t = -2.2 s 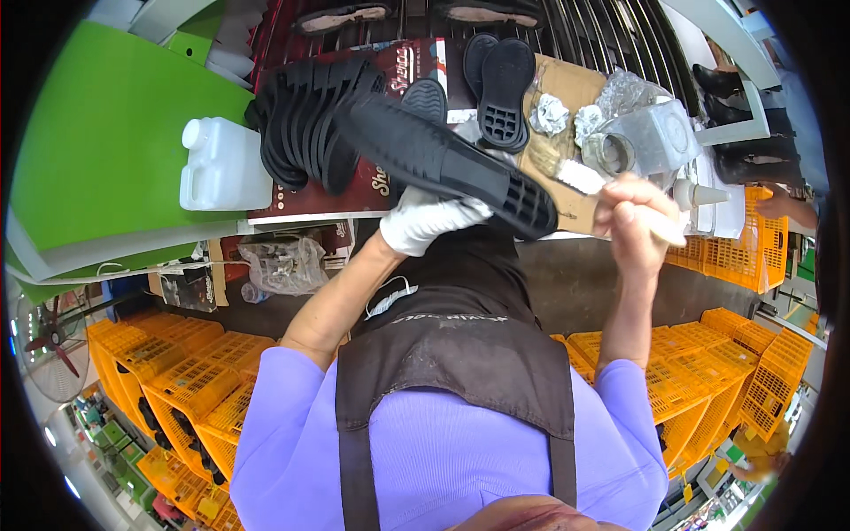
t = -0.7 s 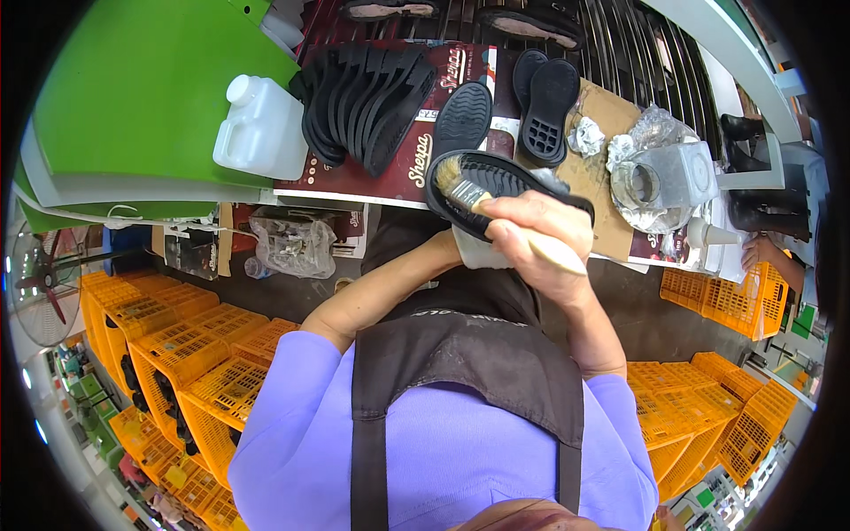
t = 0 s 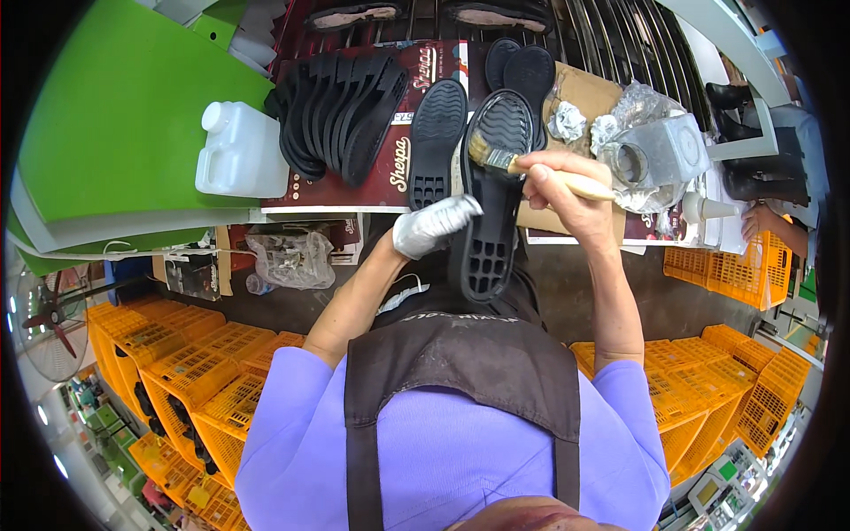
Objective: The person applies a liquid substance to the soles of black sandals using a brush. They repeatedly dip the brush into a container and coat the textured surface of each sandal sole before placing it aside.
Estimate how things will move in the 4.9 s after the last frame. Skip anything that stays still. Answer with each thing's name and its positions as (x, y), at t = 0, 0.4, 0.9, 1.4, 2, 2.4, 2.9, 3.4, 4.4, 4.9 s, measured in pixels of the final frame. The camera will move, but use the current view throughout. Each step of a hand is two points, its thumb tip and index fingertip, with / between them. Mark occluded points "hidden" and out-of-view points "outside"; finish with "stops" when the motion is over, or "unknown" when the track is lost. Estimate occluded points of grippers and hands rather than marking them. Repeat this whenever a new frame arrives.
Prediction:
wooden-handled paintbrush: (534, 170) (536, 201) (496, 242) (507, 201) (532, 164) (513, 190) (546, 106) (515, 209) (595, 207) (581, 208)
black rubber sole: (493, 196) (471, 170) (463, 168) (465, 177) (466, 176) (464, 158) (466, 166) (466, 156) hidden hidden
left hand: (465, 206)/(497, 206) (430, 156)/(488, 169) (419, 155)/(471, 161) (420, 161)/(468, 165) (432, 175)/(477, 189) (422, 149)/(467, 144) (440, 174)/(475, 172) (431, 149)/(476, 152) (443, 60)/(440, 46) (459, 203)/(406, 150)
right hand: (533, 170)/(521, 167) (544, 208)/(528, 198) (498, 257)/(485, 240) (514, 222)/(496, 204) (520, 170)/(520, 154) (507, 198)/(501, 180) (535, 107)/(530, 94) (513, 224)/(504, 208) (604, 213)/(594, 204) (590, 214)/(581, 203)

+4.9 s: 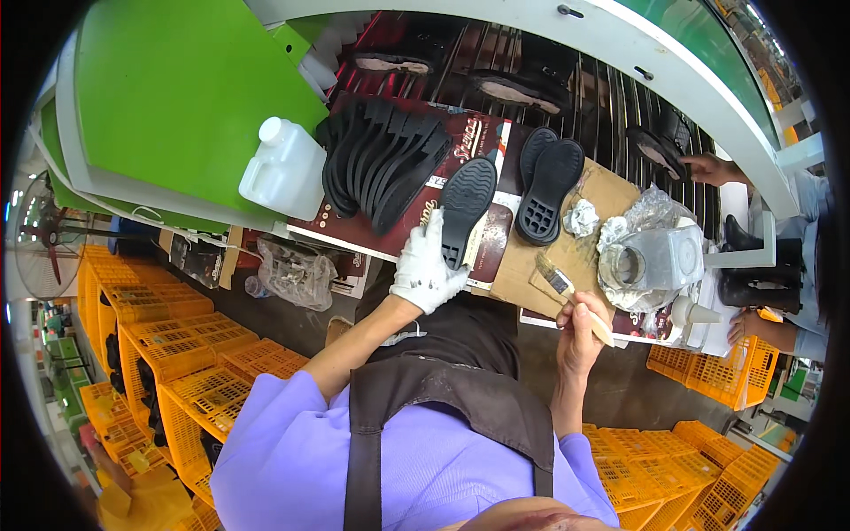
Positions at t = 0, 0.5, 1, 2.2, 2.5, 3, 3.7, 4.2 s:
wooden-handled paintbrush: (574, 300) (625, 319) (623, 310) (654, 300) (639, 272) (641, 289) (648, 299) (646, 304)
black rubber sole: (462, 212) (462, 220) (466, 222) (463, 217) (456, 223) (466, 215) (524, 208) (550, 215)
left hand: (468, 271)/(434, 212) (458, 218)/(457, 215) outside (458, 264)/(424, 227) (450, 233)/(440, 240) (435, 211)/(471, 212) (539, 245)/(547, 191) (583, 257)/(590, 199)
right hand: (580, 307)/(575, 295) (622, 317)/(621, 307) (622, 314)/(621, 302) (649, 296)/(649, 290) (630, 263)/(632, 266) (635, 280)/(634, 282) (643, 306)/(643, 296) (645, 315)/(653, 294)

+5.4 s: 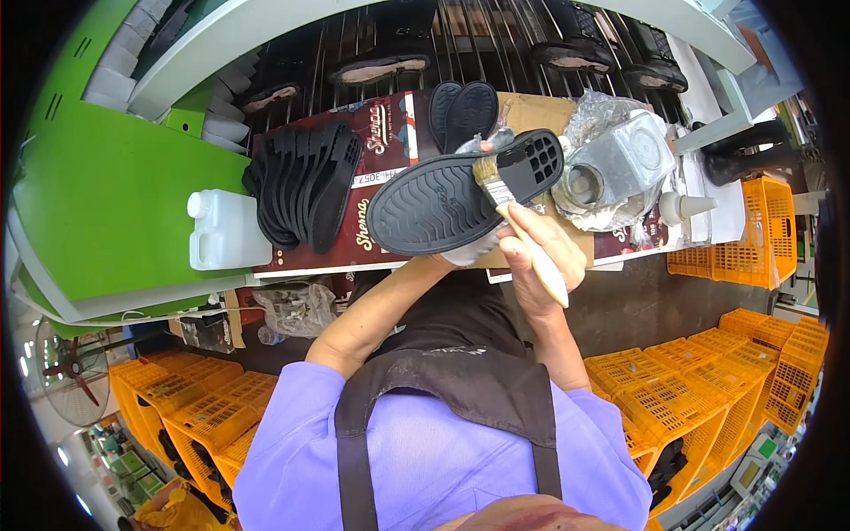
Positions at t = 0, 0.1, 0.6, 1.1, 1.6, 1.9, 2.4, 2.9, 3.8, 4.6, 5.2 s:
wooden-handled paintbrush: (518, 228) (512, 230) (488, 240) (494, 234) (528, 193) (528, 187) (507, 205) (495, 243) (475, 265) (472, 257) (479, 255)
black rubber sole: (462, 196) (463, 198) (483, 202) (481, 215) (487, 231) (480, 235) (459, 228) (456, 221) (450, 206) (440, 193) (441, 191)
left hand: (502, 213)/(486, 153) (490, 207)/(488, 153) (501, 204)/(521, 183) (508, 272)/(509, 254) (469, 297)/(492, 270) (465, 278)/(484, 258) (422, 230)/(471, 238) (410, 224)/(455, 220) (396, 209)/(443, 210) (397, 186)/(449, 179) (402, 175)/(451, 167)
right hand: (493, 241)/(515, 207) (488, 245)/(508, 210) (467, 259)/(476, 236) (483, 251)/(487, 210) (527, 198)/(517, 178) (524, 187)/(518, 171) (503, 204)/(493, 192) (483, 254)/(480, 236) (459, 275)/(461, 256) (460, 269)/(460, 248) (468, 264)/(465, 244)

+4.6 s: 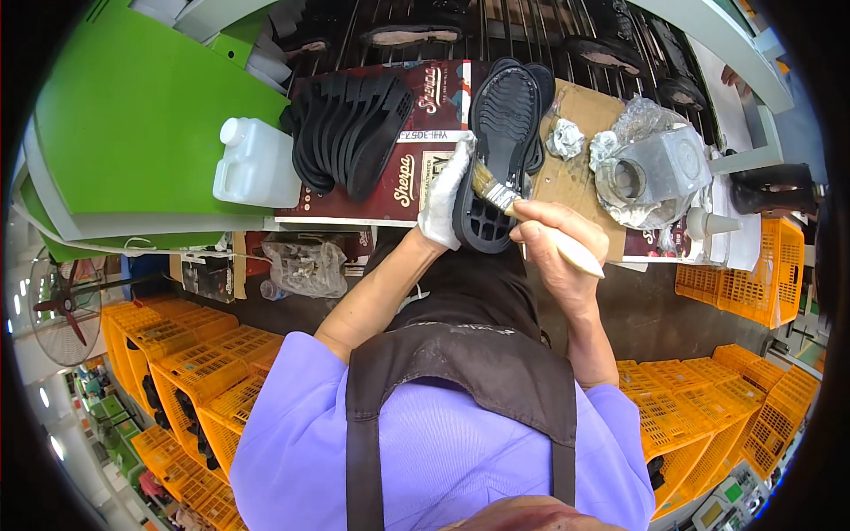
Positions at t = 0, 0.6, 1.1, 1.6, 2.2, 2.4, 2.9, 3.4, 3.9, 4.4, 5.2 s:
wooden-handled paintbrush: (531, 219) (540, 217) (544, 233) (538, 232) (551, 228) (581, 225) (600, 220) (603, 188) (523, 262) (509, 253) (545, 201)
black rubber sole: (498, 155) (501, 153) (507, 166) (519, 209) (512, 233) (507, 229) (502, 198) (504, 214) (491, 182) (485, 182) (479, 163)
left hand: (456, 141)/(509, 144) (465, 130)/(515, 131) (476, 130)/(522, 133) (511, 166)/(541, 191) (523, 193)/(535, 243) (511, 178)/(531, 224) (459, 152)/(520, 204) (469, 177)/(518, 213) (459, 162)/(500, 168) (449, 164)/(490, 176) (451, 170)/(480, 173)
right hand: (518, 229)/(520, 208) (529, 223)/(527, 204) (539, 239)/(530, 220) (549, 242)/(528, 228) (568, 248)/(547, 237) (591, 243)/(575, 236) (600, 243)/(595, 228) (600, 195)/(596, 180) (515, 269)/(509, 251) (505, 268)/(496, 253) (531, 197)/(532, 192)

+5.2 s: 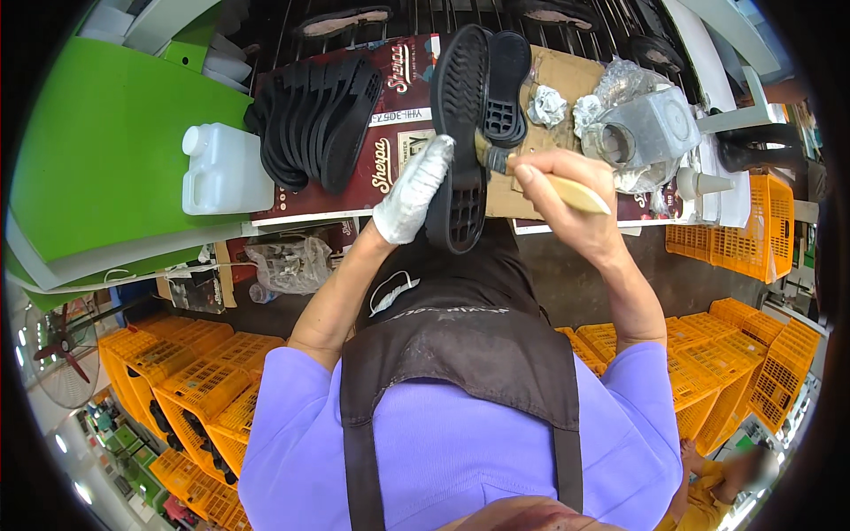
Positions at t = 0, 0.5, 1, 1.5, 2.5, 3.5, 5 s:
wooden-handled paintbrush: (537, 175) (546, 187) (540, 176) (468, 218) (600, 164) (589, 198) (651, 176)
black rubber sole: (460, 139) (391, 90) (394, 199) (402, 173) outside hidden hidden
black rubber sole: (349, 130) (349, 130) (349, 130) (349, 130) (349, 130) (356, 81) (352, 174)
left hand: (430, 150)/(462, 150) (444, 141)/(438, 105) (460, 152)/(458, 115) (453, 136)/(459, 108) unknown
right hand: (522, 172)/(522, 166) (528, 185)/(528, 179) (521, 177)/(520, 172) (469, 233)/(455, 221) (620, 165)/(604, 157) (588, 189)/(575, 185) (649, 170)/(646, 165)

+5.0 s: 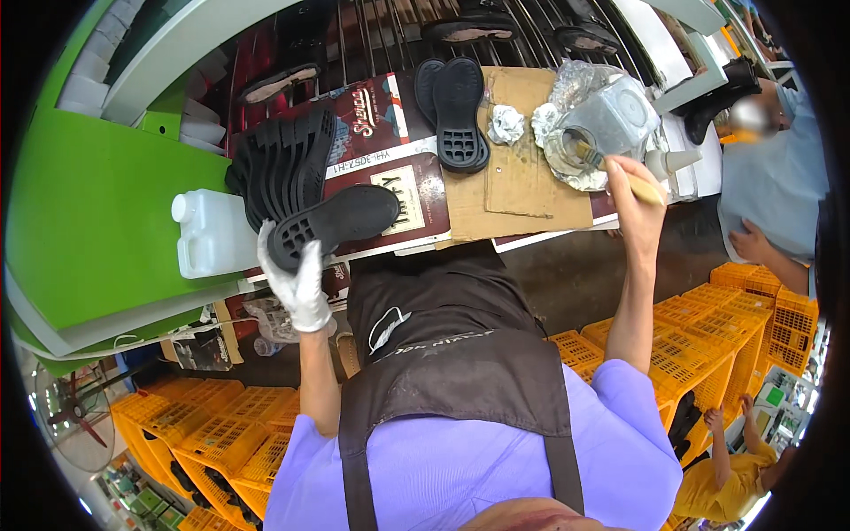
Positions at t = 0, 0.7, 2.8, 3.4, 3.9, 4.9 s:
wooden-handled paintbrush: (614, 170) (614, 155) (555, 191) (522, 212) (494, 224) (489, 221)
black rubber sole: (333, 223) (366, 255) (442, 176) (447, 185) (454, 188) (466, 197)
left hand: (311, 243)/(267, 224) (321, 302)/(371, 260) (499, 193)/(501, 166) (511, 199)/(488, 129) (487, 179)/(496, 146) (501, 265)/(497, 253)
right hand: (611, 165)/(608, 160) (608, 142)/(605, 148) (535, 206)/(551, 169) (498, 221)/(514, 188) (473, 237)/(485, 203) (471, 238)/(477, 203)

